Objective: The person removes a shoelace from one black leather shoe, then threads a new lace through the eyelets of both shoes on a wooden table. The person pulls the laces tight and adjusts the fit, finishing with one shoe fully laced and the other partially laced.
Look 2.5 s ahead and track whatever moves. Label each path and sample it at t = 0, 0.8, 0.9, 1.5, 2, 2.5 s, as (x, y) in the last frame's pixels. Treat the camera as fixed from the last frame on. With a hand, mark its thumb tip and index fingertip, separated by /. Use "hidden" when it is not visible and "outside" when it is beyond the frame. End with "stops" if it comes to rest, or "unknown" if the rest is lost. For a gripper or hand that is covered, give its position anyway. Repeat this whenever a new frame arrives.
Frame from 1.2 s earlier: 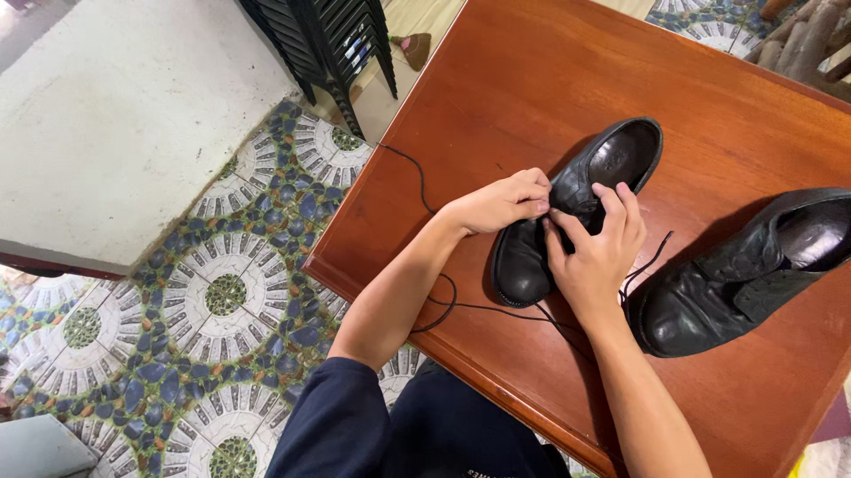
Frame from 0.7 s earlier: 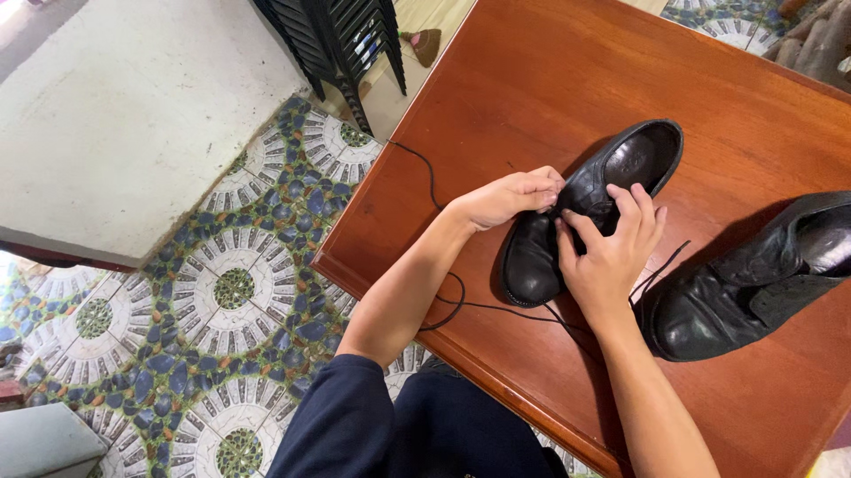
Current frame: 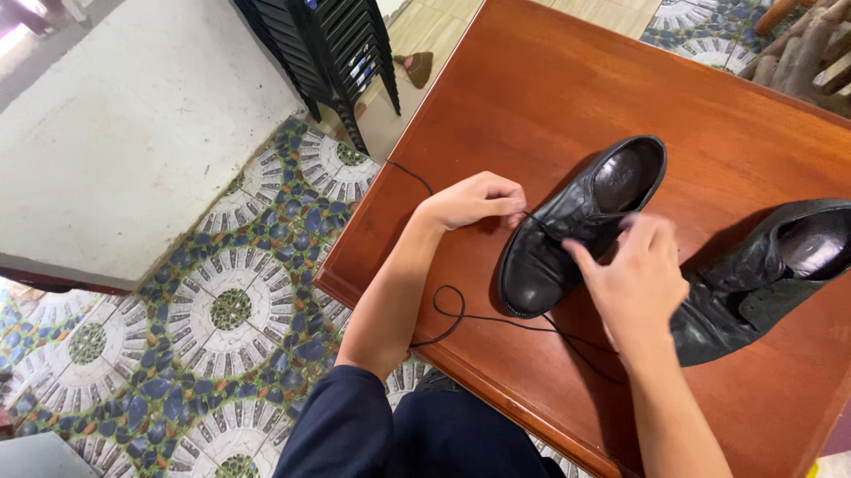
black shoelace: (548, 231) (613, 236) (615, 227) (692, 166) (696, 164) (570, 247)
left hand: (522, 206)/(508, 222) (612, 173)/(632, 167) (659, 130)/(682, 116) (791, 11)/outside outside (515, 55)/(496, 10)
right hand: (572, 249)/(622, 233) (777, 233)/(780, 190) (775, 176)/(783, 129) outside outside outside

